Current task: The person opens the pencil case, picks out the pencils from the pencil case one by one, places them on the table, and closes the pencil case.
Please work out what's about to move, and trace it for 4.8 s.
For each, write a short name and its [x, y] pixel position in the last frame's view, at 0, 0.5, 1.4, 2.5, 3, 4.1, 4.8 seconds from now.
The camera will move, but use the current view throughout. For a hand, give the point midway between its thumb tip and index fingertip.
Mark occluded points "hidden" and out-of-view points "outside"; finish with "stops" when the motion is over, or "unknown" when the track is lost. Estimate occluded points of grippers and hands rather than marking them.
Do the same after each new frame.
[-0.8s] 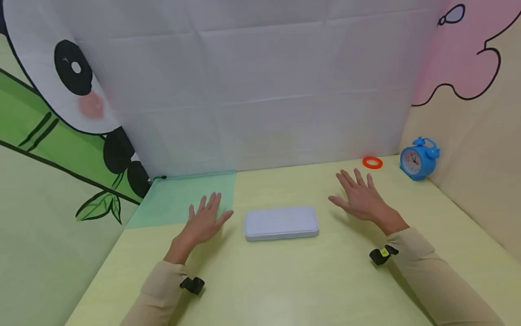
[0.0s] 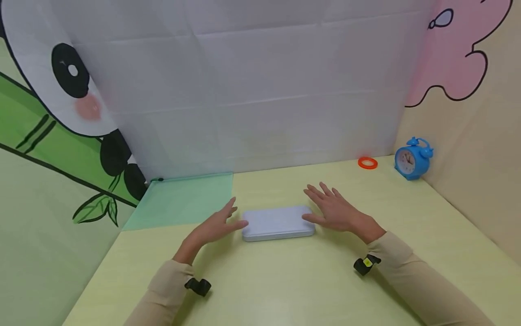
left hand: [234, 208] [245, 217] [248, 222] [250, 221] [250, 220] [249, 220] [246, 220]
right hand: [297, 203] [289, 214] [289, 220] [286, 221] [286, 221] [285, 219] [285, 215]

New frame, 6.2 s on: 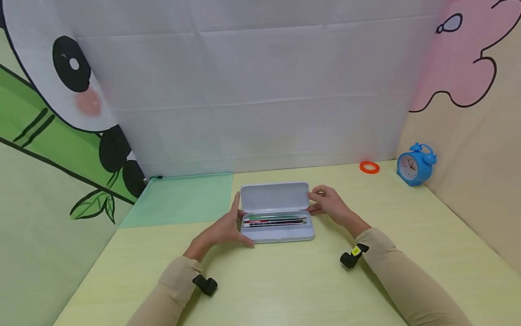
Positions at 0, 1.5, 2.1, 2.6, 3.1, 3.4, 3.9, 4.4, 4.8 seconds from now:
left hand: [240, 215] [246, 225] stops
right hand: [301, 195] [296, 203] [292, 204] [283, 210] [279, 218] [279, 218] [277, 218] [282, 217] [282, 216]

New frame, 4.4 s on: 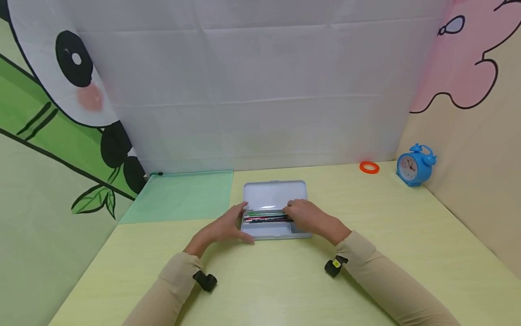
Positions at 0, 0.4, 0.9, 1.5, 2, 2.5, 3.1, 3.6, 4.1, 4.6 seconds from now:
black pencil with white eraser: [275, 218] [277, 214] [283, 210] [297, 201] [322, 200] [339, 202] [343, 207] [345, 210] stops
right hand: [281, 215] [282, 214] [282, 209] [295, 202] [317, 203] [328, 202] [332, 206] [333, 210] stops

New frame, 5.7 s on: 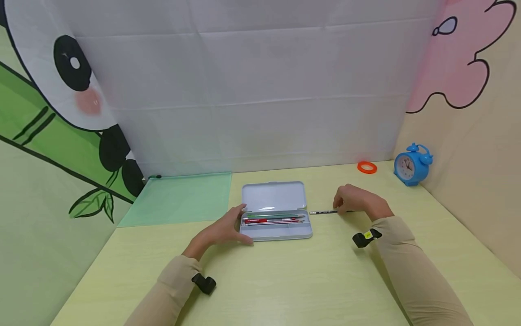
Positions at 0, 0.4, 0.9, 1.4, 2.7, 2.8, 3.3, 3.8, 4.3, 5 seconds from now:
right hand: [327, 209] [328, 211] [329, 211] [327, 208] [269, 214] stops

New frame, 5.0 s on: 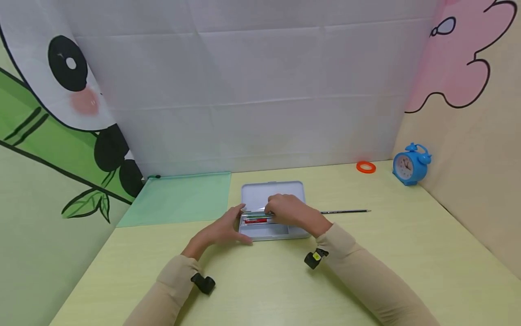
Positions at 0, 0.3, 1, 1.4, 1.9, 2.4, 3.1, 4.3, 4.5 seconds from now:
dark green pencil: [270, 213] [282, 210] [313, 200] [330, 203] [336, 201] [340, 205] [340, 209] stops
right hand: [263, 217] [270, 212] [303, 202] [320, 201] [325, 201] [327, 204] [326, 207] stops

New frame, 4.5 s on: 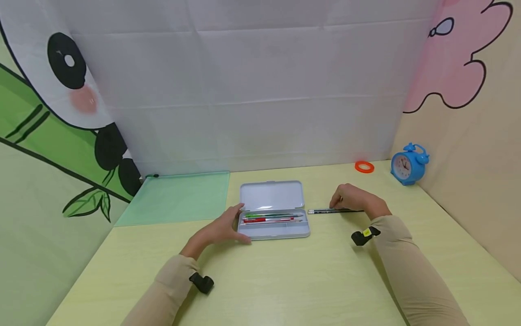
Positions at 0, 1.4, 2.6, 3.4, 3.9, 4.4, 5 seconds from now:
right hand: [324, 208] [322, 206] [290, 210] [284, 215] [283, 216] [284, 215] [281, 212]

